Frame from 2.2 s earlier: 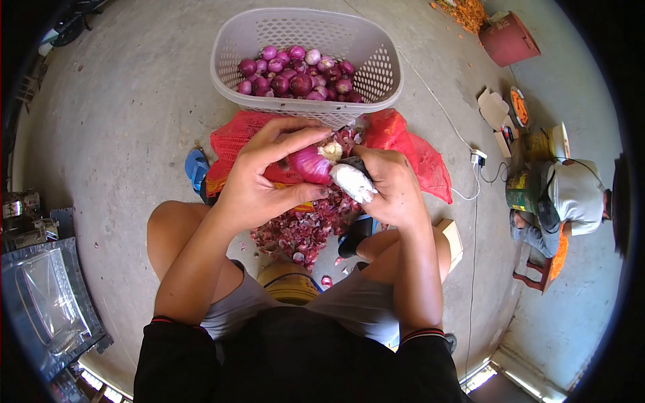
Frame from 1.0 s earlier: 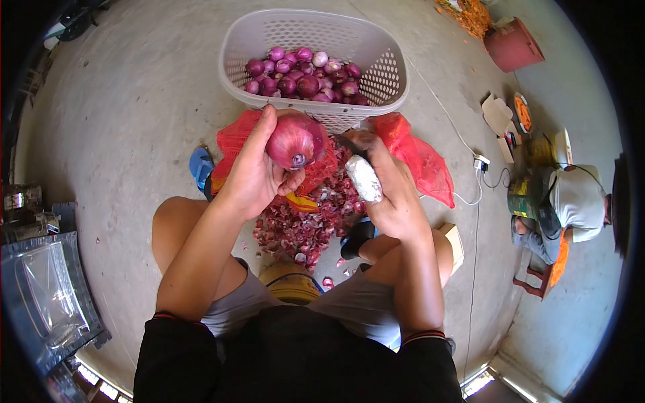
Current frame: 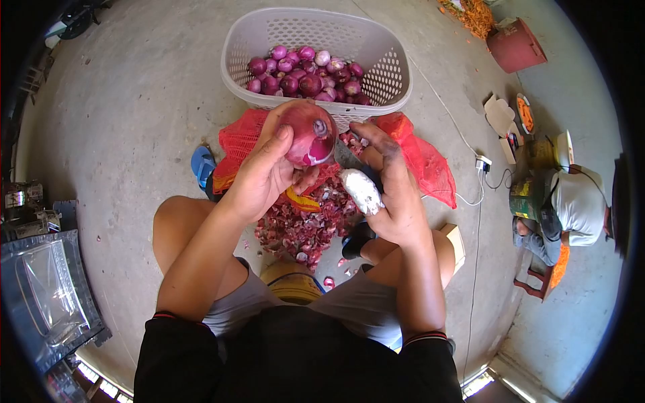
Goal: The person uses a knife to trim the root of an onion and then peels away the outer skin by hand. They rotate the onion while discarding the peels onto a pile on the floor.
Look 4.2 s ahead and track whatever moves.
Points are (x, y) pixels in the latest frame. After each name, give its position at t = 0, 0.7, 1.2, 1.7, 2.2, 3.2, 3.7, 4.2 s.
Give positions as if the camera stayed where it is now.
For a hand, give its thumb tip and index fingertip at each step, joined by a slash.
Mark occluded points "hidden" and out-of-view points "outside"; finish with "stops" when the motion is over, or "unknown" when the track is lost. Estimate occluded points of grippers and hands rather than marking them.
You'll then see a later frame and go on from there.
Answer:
large red onion: (306, 135) (311, 133) (317, 139) (320, 142) (320, 143) (321, 144) (325, 149) (325, 150)
small dark-bladed knife: (358, 166) (351, 167) (359, 157) (364, 163) (364, 165) (361, 169) (371, 169) (364, 169)
left hand: (282, 125)/(305, 107) (306, 147)/(305, 103) (318, 157)/(306, 107) (331, 170)/(309, 112) unknown
right hand: (352, 185)/(364, 136) (342, 190)/(363, 143) (350, 177)/(355, 147) (340, 173)/(356, 168) (340, 174)/(360, 164) (341, 182)/(362, 173) (348, 180)/(372, 170) (350, 185)/(368, 172)

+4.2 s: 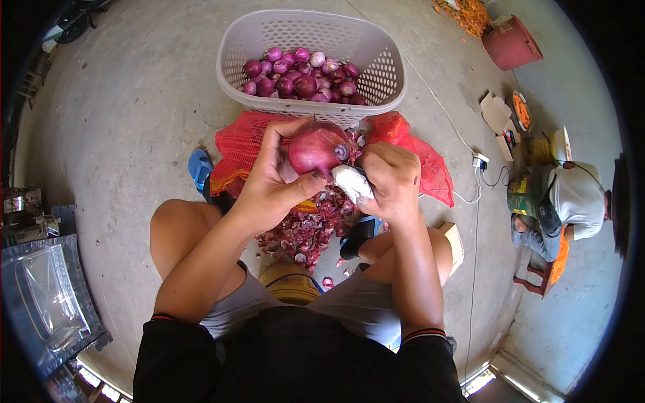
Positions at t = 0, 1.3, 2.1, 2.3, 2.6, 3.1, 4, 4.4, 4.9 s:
small dark-bladed knife: (359, 168) (359, 165) (365, 166) (361, 163) (360, 165) (361, 164) (360, 156) (358, 159) (358, 147)
left hand: (325, 177)/(310, 123) (310, 166)/(311, 115) (306, 158)/(302, 122) (311, 163)/(304, 126) (314, 164)/(307, 127) (309, 160)/(301, 126) (323, 173)/(300, 120) (326, 174)/(297, 120) (315, 170)/(293, 109)
right hand: (345, 185)/(363, 172) (341, 181)/(360, 165) (341, 178)/(370, 169) (337, 178)/(365, 167) (347, 182)/(366, 171) (343, 183)/(362, 164) (337, 171)/(358, 160) (339, 172)/(358, 167) (352, 171)/(360, 151)

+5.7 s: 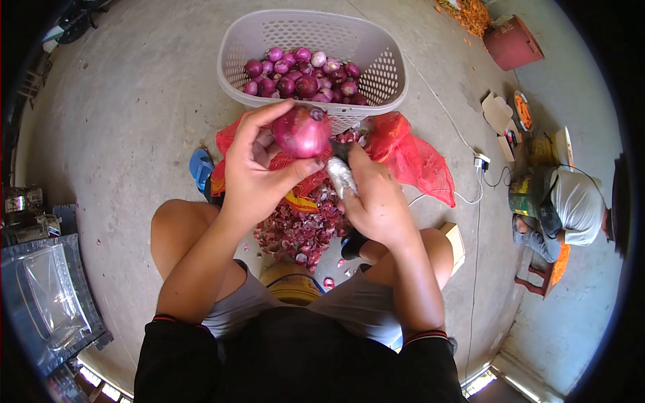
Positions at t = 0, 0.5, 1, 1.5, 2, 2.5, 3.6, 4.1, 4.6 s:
large red onion: (302, 132) (296, 124) (296, 127) (301, 136) (304, 141) (304, 143) (304, 144) (305, 143) (309, 147)
small dark-bladed knife: (343, 153) (319, 160) (342, 153) (345, 153) (344, 158) (343, 155) (344, 154) (361, 157) (356, 152)
left hand: (319, 167)/(291, 104) (283, 132)/(282, 107) (265, 120)/(292, 113) (261, 121)/(304, 115) (274, 123)/(306, 118) (280, 126)/(305, 126) (280, 128)/(306, 128) (277, 127)/(300, 121) (304, 153)/(299, 129)
right hand: (344, 185)/(348, 160) (317, 192)/(327, 168) (342, 182)/(341, 151) (348, 176)/(337, 120) (344, 180)/(341, 123) (345, 181)/(333, 135) (350, 180)/(333, 137) (356, 175)/(360, 128) (355, 177)/(348, 130)

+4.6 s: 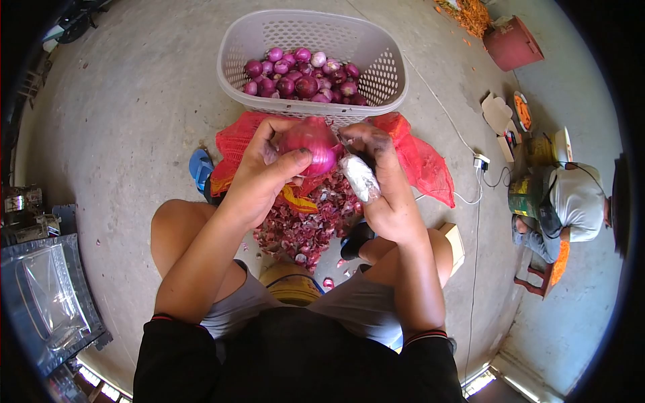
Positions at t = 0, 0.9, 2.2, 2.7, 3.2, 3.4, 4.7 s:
large red onion: (309, 147) (303, 140) (303, 133) (294, 127) (305, 137) stops
small dark-bladed knife: (356, 152) (346, 171) (368, 143) (370, 148) (345, 151) stops
left hand: (304, 153)/(299, 129) (291, 141)/(289, 125) (309, 166)/(284, 106) (307, 161)/(269, 99) (323, 172)/(284, 111) unknown
right hand: (355, 178)/(348, 130) (339, 190)/(342, 138) (373, 173)/(361, 122) (376, 172)/(373, 121) (348, 176)/(347, 127) stops

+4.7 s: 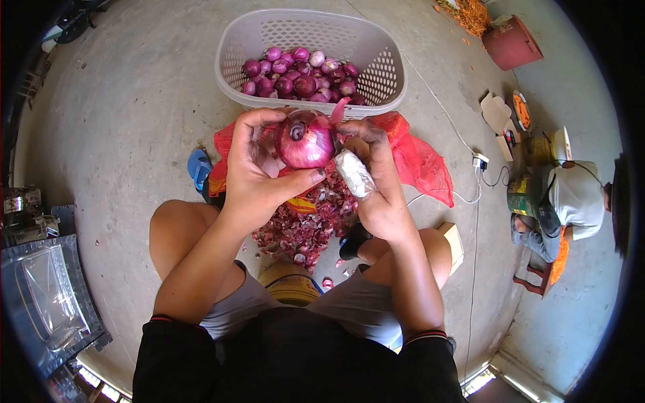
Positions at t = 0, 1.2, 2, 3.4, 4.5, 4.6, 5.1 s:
small dark-bladed knife: (343, 149) (339, 151) (347, 148) (362, 147) (341, 157) stops
left hand: (320, 175)/(282, 112) (317, 175)/(282, 114) (320, 176)/(284, 125) (314, 181)/(274, 112) (318, 183)/(282, 114) unknown
right hand: (352, 177)/(341, 127) (347, 180)/(347, 124) (343, 160)/(341, 128) (361, 156)/(358, 125) (346, 185)/(342, 136) (343, 184)/(341, 136) (336, 182)/(343, 135)

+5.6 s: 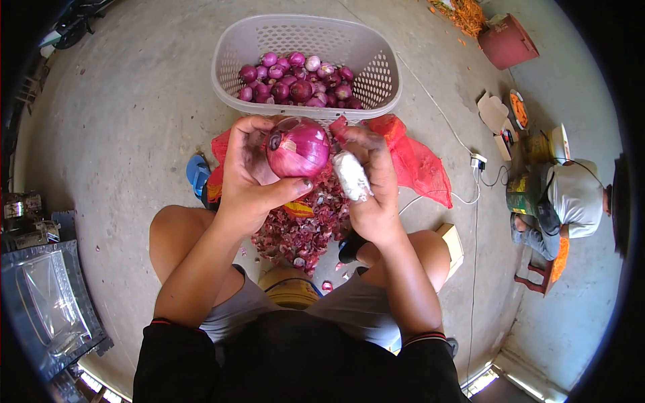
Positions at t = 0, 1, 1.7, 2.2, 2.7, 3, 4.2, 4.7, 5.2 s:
small dark-bladed knife: (340, 153) (351, 144) (361, 161) (360, 146) (350, 153) (349, 155) (353, 176) (354, 161) (362, 169)
left hand: (308, 186)/(273, 119) (299, 186)/(265, 117) (307, 170)/(287, 108) (283, 156)/(288, 114) (286, 160)/(293, 117) (290, 169)/(290, 118) (296, 185)/(287, 119) (298, 190)/(287, 121) (299, 193)/(285, 123)
right hand: (339, 172)/(344, 130) (345, 164)/(350, 128) (363, 181)/(356, 151) (358, 171)/(357, 146) (336, 177)/(337, 154) (335, 181)/(334, 166) (331, 196)/(336, 187) (330, 181)/(339, 173) (332, 188)/(339, 176)

